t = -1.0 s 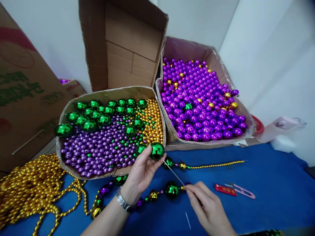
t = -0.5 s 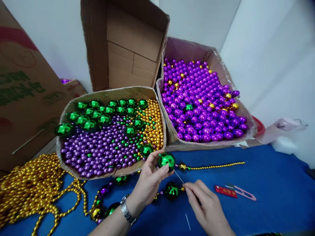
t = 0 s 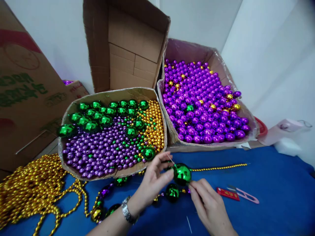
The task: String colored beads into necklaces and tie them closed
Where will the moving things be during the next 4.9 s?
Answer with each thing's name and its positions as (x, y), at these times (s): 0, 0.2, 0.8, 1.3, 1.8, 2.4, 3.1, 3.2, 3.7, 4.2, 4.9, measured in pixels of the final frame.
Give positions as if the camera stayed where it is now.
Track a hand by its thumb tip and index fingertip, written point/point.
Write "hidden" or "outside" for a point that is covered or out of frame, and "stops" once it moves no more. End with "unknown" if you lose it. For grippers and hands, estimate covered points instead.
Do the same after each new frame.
multicolored bead necklace: (155, 198) (155, 198) (155, 198) (155, 198) (159, 196) (177, 194) (181, 192) (183, 194) (179, 186) (167, 179) (177, 186)
long beading needle: (175, 165) (178, 160) (176, 160) (175, 162) (185, 158) (203, 167) (215, 166) (226, 155) (295, 150) (251, 156) (213, 160)
large green bead: (182, 174) (187, 171) (184, 172) (183, 173) (192, 171) (206, 173) (206, 188) (212, 193) (207, 190) stops
small gold bead: hidden hidden (162, 141) (167, 150) (180, 147) (204, 166) (215, 182) (219, 184) (232, 182) stops
left hand: (173, 171)/(171, 155) (160, 146)/(161, 141) (162, 141)/(164, 140) (167, 149)/(166, 148) (180, 147)/(177, 144) (206, 164)/(207, 164) (219, 158)/(218, 155) (222, 175)/(222, 161) (194, 190)/(203, 186) (194, 186)/(195, 182) (210, 127)/(208, 121)
right hand: (192, 190)/(186, 188) (198, 188)/(191, 186) (196, 187)/(190, 185) (197, 189)/(190, 187) (207, 187)/(199, 185) (215, 181)/(213, 184) (219, 175)/(212, 173) (225, 172)/(217, 168) (278, 160)/(270, 150) (249, 173)/(239, 163) (225, 185)/(215, 176)

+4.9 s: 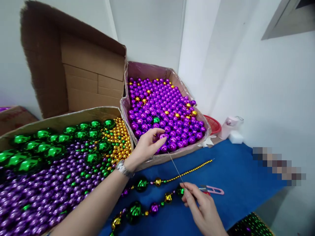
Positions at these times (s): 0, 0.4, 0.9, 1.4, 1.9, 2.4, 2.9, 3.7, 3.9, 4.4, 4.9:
long beading needle: (176, 169) (167, 181) (167, 181) (168, 184) (166, 186) (165, 178) (161, 182) (150, 189) (151, 190) (166, 187) (182, 216)
medium purple bead: (163, 138) (150, 162) (148, 164) (150, 168) (153, 174) (174, 192) (171, 195) (161, 201) (161, 201) (174, 194) hidden
small green bead: hidden hidden hidden hidden hidden hidden hidden (131, 176) (135, 177) (154, 180) hidden
left hand: (166, 139)/(166, 133) (148, 159)/(150, 154) (146, 162)/(149, 156) (154, 171)/(152, 161) (155, 174)/(153, 168) (118, 176)/(121, 170) (104, 179)/(108, 178) (129, 175)/(132, 171) (133, 178)/(134, 174) (155, 184)/(154, 175) (178, 222)/(183, 223)
right hand: (186, 193)/(180, 186) (182, 206)/(175, 197) (184, 206)/(176, 195) (187, 208)/(177, 196) (184, 206)/(175, 198) (184, 213)/(179, 198) (181, 214)/(176, 201) (174, 215)/(166, 206) (175, 215)/(166, 206) (185, 207)/(177, 196) (188, 224)/(181, 213)

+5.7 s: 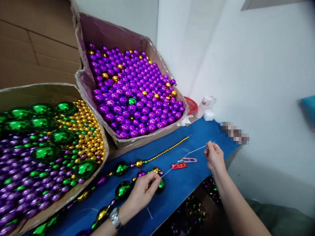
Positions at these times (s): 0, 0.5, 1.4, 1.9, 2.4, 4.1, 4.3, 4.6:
multicolored bead necklace: (124, 190) (147, 175) (117, 205) (110, 216) (100, 224) outside outside outside
left hand: (162, 179)/(159, 187) (152, 170)/(153, 178) (123, 168)/(124, 170) (125, 188)/(130, 190) (107, 203)/(108, 210) unknown
right hand: (206, 141)/(203, 143) (191, 138)/(192, 135) (158, 184)/(139, 179) (126, 184)/(122, 183) (121, 194)/(127, 194) unknown

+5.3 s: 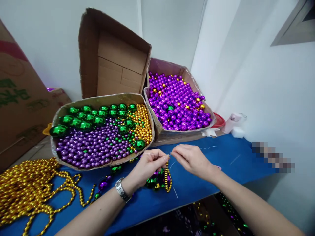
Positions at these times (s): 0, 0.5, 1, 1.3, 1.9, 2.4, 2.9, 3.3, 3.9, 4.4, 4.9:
multicolored bead necklace: (153, 181) (159, 178) (159, 179) (150, 180) (159, 177) (150, 175) (153, 182) (140, 181) (138, 174) (140, 180) (139, 180)
medium purple bead: hidden hidden hidden hidden hidden (152, 163) (154, 160) (155, 157) (157, 146) hidden hidden
left hand: (170, 157)/(168, 163) (166, 160)/(174, 155) (162, 162)/(172, 156) (165, 157)/(166, 153) (162, 161)/(168, 154) (150, 157)/(150, 164) (155, 156)/(153, 164) (157, 141)/(152, 150) (156, 145)/(153, 154) (161, 141)/(162, 147) (161, 146)/(159, 154)
right hand: (172, 156)/(172, 160) (172, 153)/(166, 155) (168, 159)/(167, 164) (167, 174)/(167, 176) (164, 164)/(164, 171) (167, 162)/(169, 169) (178, 152)/(177, 161) (176, 138)/(183, 145) (174, 142)/(175, 149) (171, 152)/(171, 155) (170, 153)/(175, 158)

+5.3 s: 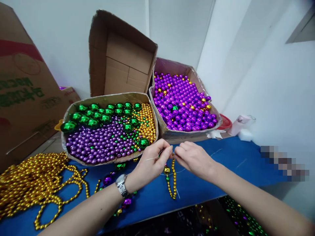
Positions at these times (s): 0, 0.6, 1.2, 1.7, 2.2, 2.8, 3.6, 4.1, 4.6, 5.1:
multicolored bead necklace: (162, 174) (169, 155) (147, 171) (161, 176) (155, 173) (150, 173) (152, 172) (153, 170) (156, 168) (157, 170)
medium purple bead: hidden hidden (163, 164) (161, 164) (159, 164) (155, 165) (159, 165) (161, 165) (161, 162) (165, 164)
left hand: (172, 149)/(172, 156) (168, 142)/(166, 149) (170, 154)/(169, 159) (165, 157)/(164, 163) (155, 159)/(154, 166) (154, 160)/(152, 159) (154, 160)/(156, 163) (152, 160)/(153, 166) (147, 156)/(144, 165) (162, 160)/(162, 162)
right hand: (174, 156)/(180, 160) (175, 159)/(173, 142) (169, 155)/(159, 149) (171, 164)/(167, 161) (169, 153)/(166, 155) (158, 158)/(157, 163) (161, 157)/(161, 163) (166, 158)/(166, 162) (174, 155)/(177, 164) (163, 156)/(158, 157)

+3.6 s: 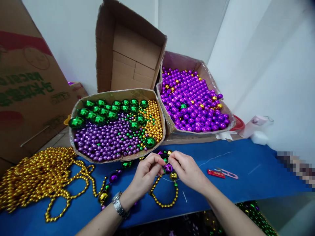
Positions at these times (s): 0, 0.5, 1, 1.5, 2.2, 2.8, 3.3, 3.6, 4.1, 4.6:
medium purple bead: (168, 168) (170, 169) (171, 165) (175, 169) hidden hidden hidden hidden hidden (174, 169)
left hand: (163, 163)/(165, 167) (161, 163)/(162, 170) (156, 159)/(153, 168) (172, 164)/(171, 166) (165, 158)/(164, 164) (163, 158)/(162, 165) (166, 160)/(164, 164) (164, 160)/(166, 163) (169, 166)/(170, 168) (168, 159)/(165, 165)
right hand: (170, 160)/(170, 166) (175, 161)/(176, 166) (184, 159)/(188, 169) (172, 159)/(167, 160) (167, 165)/(166, 157) (166, 165)/(163, 160) (169, 162)/(167, 165) (170, 159)/(169, 162) (170, 155)/(171, 156) (173, 153)/(170, 147)

